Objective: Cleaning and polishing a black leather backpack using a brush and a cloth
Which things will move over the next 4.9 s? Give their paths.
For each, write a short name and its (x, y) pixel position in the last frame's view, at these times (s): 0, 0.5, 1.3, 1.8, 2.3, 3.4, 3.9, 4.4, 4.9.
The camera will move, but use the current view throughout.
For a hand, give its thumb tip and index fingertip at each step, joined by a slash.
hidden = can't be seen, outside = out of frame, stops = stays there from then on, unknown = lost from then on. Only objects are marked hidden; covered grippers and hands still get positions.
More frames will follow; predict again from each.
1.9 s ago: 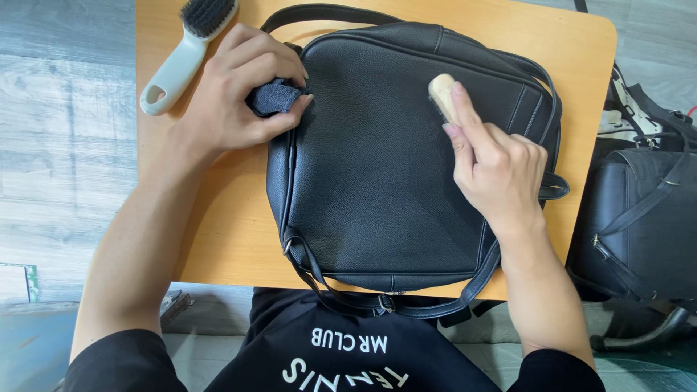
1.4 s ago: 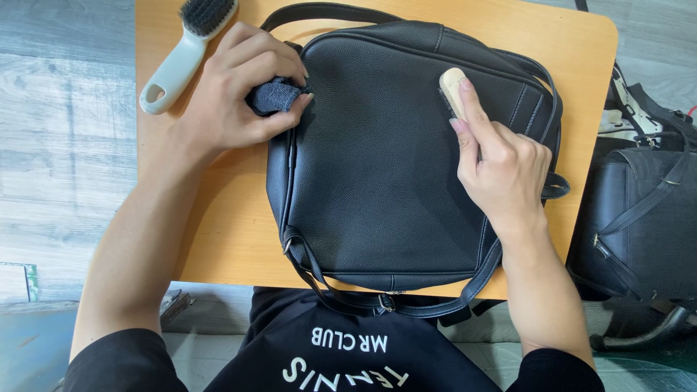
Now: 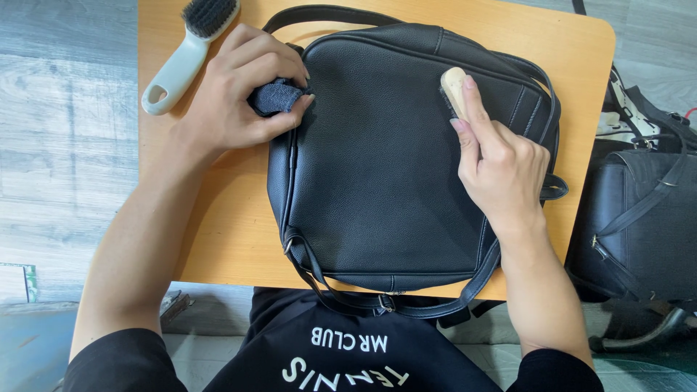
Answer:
small wooden brush: (456, 95) (461, 96) (461, 100) (455, 99) (389, 162) (418, 124) (435, 111) (440, 101) (491, 85)
dark blue-gray cloth: (277, 98) (277, 97) (277, 97) (276, 97) (278, 97) (277, 96) (278, 96) (291, 110) (430, 96)
left hand: (313, 96)/(301, 86) (313, 97)/(303, 84) (314, 95)/(302, 85) (313, 95)/(301, 86) (314, 96)/(302, 83) (313, 94)/(300, 84) (314, 96)/(301, 83) (304, 127)/(305, 86) (429, 77)/(424, 75)
right hand: (460, 120)/(468, 82) (459, 122)/(459, 90) (457, 123)/(471, 90) (454, 127)/(457, 99) (407, 171)/(380, 160) (429, 144)/(417, 145) (440, 133)/(436, 105) (447, 126)/(446, 98) (491, 111)/(513, 71)

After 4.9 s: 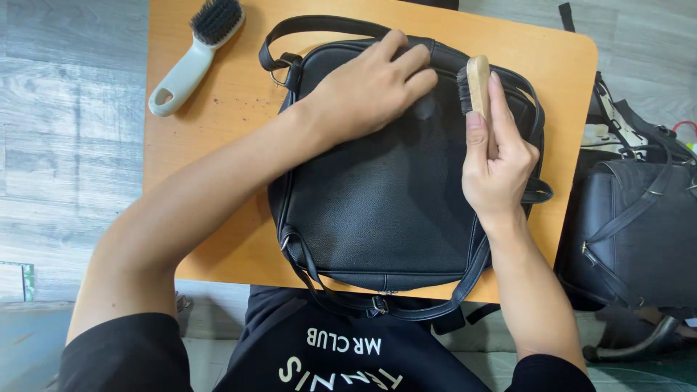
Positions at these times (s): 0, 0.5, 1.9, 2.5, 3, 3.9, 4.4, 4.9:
small wooden brush: (476, 93) (475, 94) (414, 122) (415, 123) (412, 125) (411, 126) (400, 137) (423, 121)
dark blue-gray cloth: (420, 102) (406, 120) (322, 87) stops
left hand: (419, 85)/(415, 83) (403, 103)/(400, 99) (321, 105)/(338, 77) stops
right hand: (476, 117)/(496, 80) (476, 117)/(494, 83) (427, 140)/(421, 114) (423, 143)/(422, 116) (421, 145)/(418, 119) (421, 145)/(418, 119) (407, 157)/(406, 128) (427, 139)/(433, 106)

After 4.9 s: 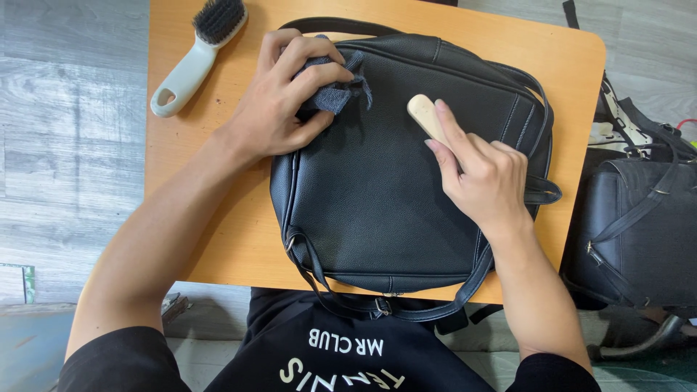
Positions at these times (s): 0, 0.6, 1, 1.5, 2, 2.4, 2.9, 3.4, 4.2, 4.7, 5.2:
small wooden brush: (430, 121) (438, 125) (430, 126) (430, 126) (431, 120) (446, 114) (442, 114) (440, 116) (425, 120) (420, 124) (414, 127)
left hand: (330, 104)/(348, 76) (332, 103)/(348, 76) (331, 104)/(347, 76) (331, 103)/(349, 77) (332, 106)/(348, 77) (333, 105)/(349, 75) (332, 104)/(351, 76) (332, 106)/(351, 77) (332, 103)/(351, 77) (333, 105)/(349, 78) (338, 106)/(346, 47)
right hand: (435, 139)/(441, 106) (439, 147)/(486, 107) (430, 145)/(439, 118) (432, 145)/(451, 108) (435, 143)/(440, 109) (450, 136)/(491, 98) (444, 136)/(466, 92) (440, 139)/(461, 95) (432, 146)/(430, 116) (433, 142)/(423, 114) (426, 152)/(417, 135)

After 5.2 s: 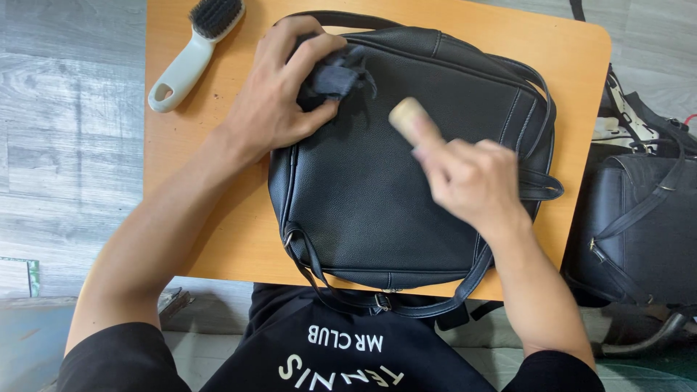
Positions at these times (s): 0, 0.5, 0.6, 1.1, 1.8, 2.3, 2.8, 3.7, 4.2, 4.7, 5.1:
small wooden brush: (413, 122) (493, 86) (501, 83) (502, 81) (503, 79) (507, 78) (504, 77) (437, 99) (408, 123) (334, 74) (316, 168)
dark blue-gray cloth: (334, 76) (414, 154) (415, 122) (419, 202) (416, 186) (399, 189) (394, 200) (220, 43) (277, 51) (267, 47) (268, 49)
left hand: (335, 100)/(342, 40) (396, 149)/(422, 134) (399, 116)/(420, 94) (422, 178)/(421, 180) (420, 167)/(424, 165) (376, 182)/(409, 168) (382, 211)/(412, 179) (207, 22)/outside (290, 41)/(281, 12) (276, 30)/(265, 0) (276, 26)/(266, 8)
right hand: (425, 148)/(416, 130) (489, 114)/(515, 75) (495, 109)/(519, 73) (495, 108)/(521, 71) (496, 108)/(522, 72) (500, 107)/(527, 69) (498, 107)/(524, 68) (437, 131)/(447, 88) (417, 155)/(416, 105) (346, 104)/(334, 54) (332, 182)/(311, 146)

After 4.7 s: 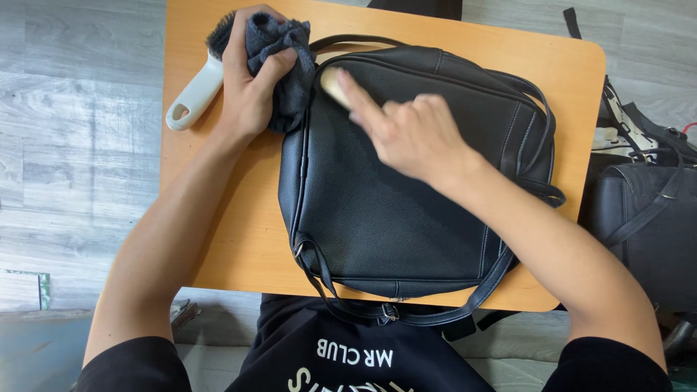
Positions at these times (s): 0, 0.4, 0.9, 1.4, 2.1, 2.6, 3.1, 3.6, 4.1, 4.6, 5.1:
small wooden brush: (343, 90) (326, 180) (349, 64) (316, 189) (323, 220) (317, 244) (333, 264) (362, 233) (393, 246) (424, 151) (395, 165)
dark blue-gray cloth: (281, 68) (282, 69) (279, 67) (278, 66) (279, 68) (282, 73) (281, 73) (282, 73) (284, 71) (279, 63) (333, 91)
black leather backpack: (409, 172) (409, 172) (409, 172) (409, 172) (409, 172) (409, 172) (409, 172) (409, 172) (409, 172) (409, 172) (409, 138)
left hand: (290, 52)/(280, 25) (289, 48)/(280, 32) (286, 49)/(277, 30) (287, 46)/(276, 28) (286, 48)/(278, 33) (286, 47)/(276, 35) (285, 46)/(275, 37) (287, 49)/(279, 32) (290, 47)/(280, 37) (285, 38)/(265, 14) (336, 108)/(348, 73)
right hand: (354, 118)/(343, 72) (342, 193)/(321, 159) (361, 83)/(356, 43) (331, 209)/(314, 168) (342, 234)/(319, 203) (362, 244)/(314, 232) (354, 262)/(317, 256) (379, 246)/(359, 217) (415, 257)/(395, 230) (434, 170)/(434, 139) (403, 189)/(398, 149)

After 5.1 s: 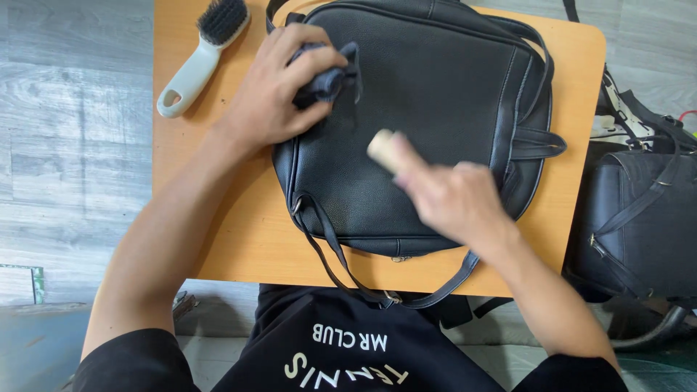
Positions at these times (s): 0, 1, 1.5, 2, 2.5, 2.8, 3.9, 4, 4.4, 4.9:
small wooden brush: (391, 154) (411, 188) (383, 227) (489, 197) (432, 230) (440, 211) (480, 180) (505, 165) (493, 147) (525, 100)
right hand: (400, 177)/(394, 136) (415, 210)/(419, 175) (418, 240)/(384, 215) (494, 217)/(500, 192) (450, 253)/(437, 226) (462, 241)/(443, 207) (479, 203)/(486, 172) (502, 188)/(516, 159) (487, 172)/(499, 141) (519, 126)/(535, 92)

